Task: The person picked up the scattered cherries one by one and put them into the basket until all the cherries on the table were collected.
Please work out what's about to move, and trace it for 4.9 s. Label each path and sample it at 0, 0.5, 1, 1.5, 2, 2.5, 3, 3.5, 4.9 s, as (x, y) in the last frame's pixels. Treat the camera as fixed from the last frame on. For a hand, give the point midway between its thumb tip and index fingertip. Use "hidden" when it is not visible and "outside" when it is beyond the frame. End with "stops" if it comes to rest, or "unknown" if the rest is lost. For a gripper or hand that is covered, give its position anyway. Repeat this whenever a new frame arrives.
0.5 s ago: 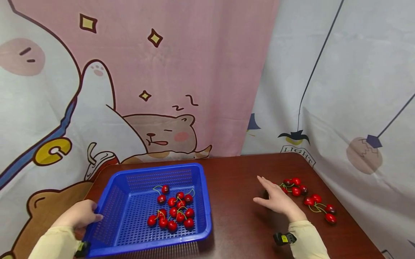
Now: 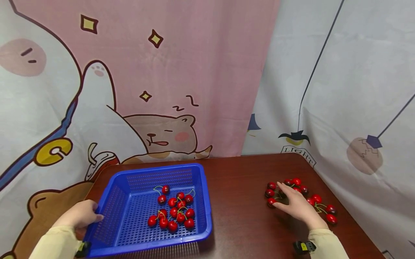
pair of red cherries: (271, 199) (271, 199) (272, 198) (272, 204) (272, 200) (258, 189) (229, 175) (200, 166) (173, 190)
right hand: (278, 195) (284, 200) (282, 203) (285, 208) (284, 200) (271, 187) (243, 172) (213, 162) (177, 181)

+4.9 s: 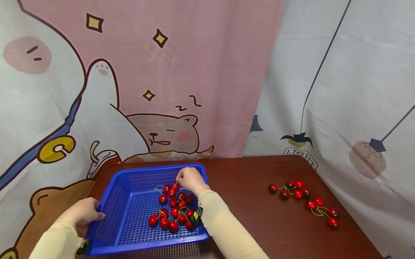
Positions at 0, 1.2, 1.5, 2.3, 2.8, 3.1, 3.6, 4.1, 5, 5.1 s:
right hand: (179, 181) (180, 190) (177, 185) (176, 166) (194, 161) (210, 165) (242, 173) (273, 174) (286, 187) (286, 187)

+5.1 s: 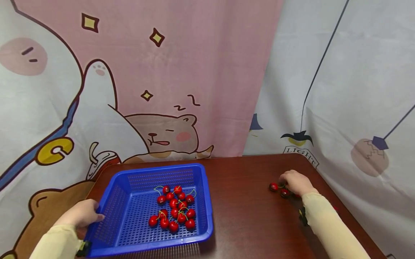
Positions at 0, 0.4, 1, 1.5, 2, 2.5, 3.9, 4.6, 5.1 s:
pair of red cherries: (279, 190) (279, 190) (278, 190) (277, 189) (260, 177) (232, 168) (166, 192) (169, 204) (168, 209)
right hand: (287, 186) (287, 188) (287, 186) (284, 186) (269, 175) (240, 166) (174, 188) (172, 200) (171, 203)

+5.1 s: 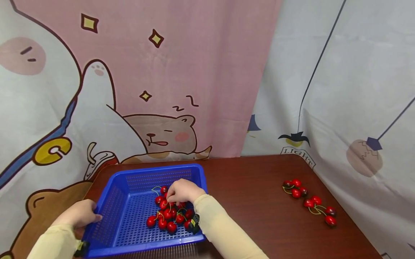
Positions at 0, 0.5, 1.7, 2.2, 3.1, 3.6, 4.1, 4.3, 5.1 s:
pair of red cherries: (313, 202) (313, 202) (313, 202) (313, 202) (313, 202) (313, 202) (310, 202) (310, 201) (278, 197)
right hand: (169, 203) (166, 196) (223, 178) (261, 192) (317, 213) (320, 217) (318, 214) (317, 213) (283, 190)

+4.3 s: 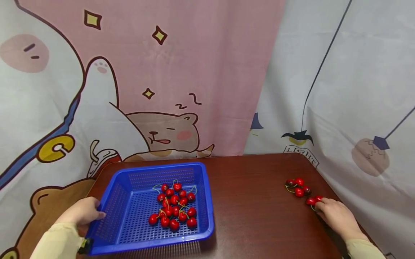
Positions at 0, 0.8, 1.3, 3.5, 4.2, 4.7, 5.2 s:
pair of red cherries: (314, 201) (282, 196) (241, 175) (188, 184) stops
right hand: (320, 213) (287, 190) (245, 167) (188, 179) (186, 172) (191, 155) (207, 155)

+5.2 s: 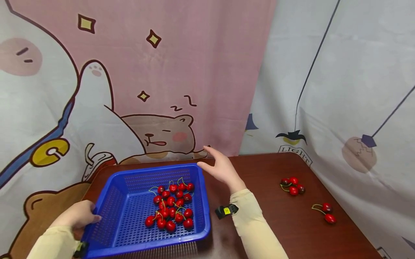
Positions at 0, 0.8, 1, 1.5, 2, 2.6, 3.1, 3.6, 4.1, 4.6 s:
pair of red cherries: (327, 213) (327, 213) (327, 213) (327, 213) hidden hidden hidden (287, 209) (252, 191) (214, 174)
right hand: (203, 156) (241, 178) (253, 184) (292, 195) (313, 206) (317, 207) (313, 208) (285, 201) (253, 183) (215, 165)

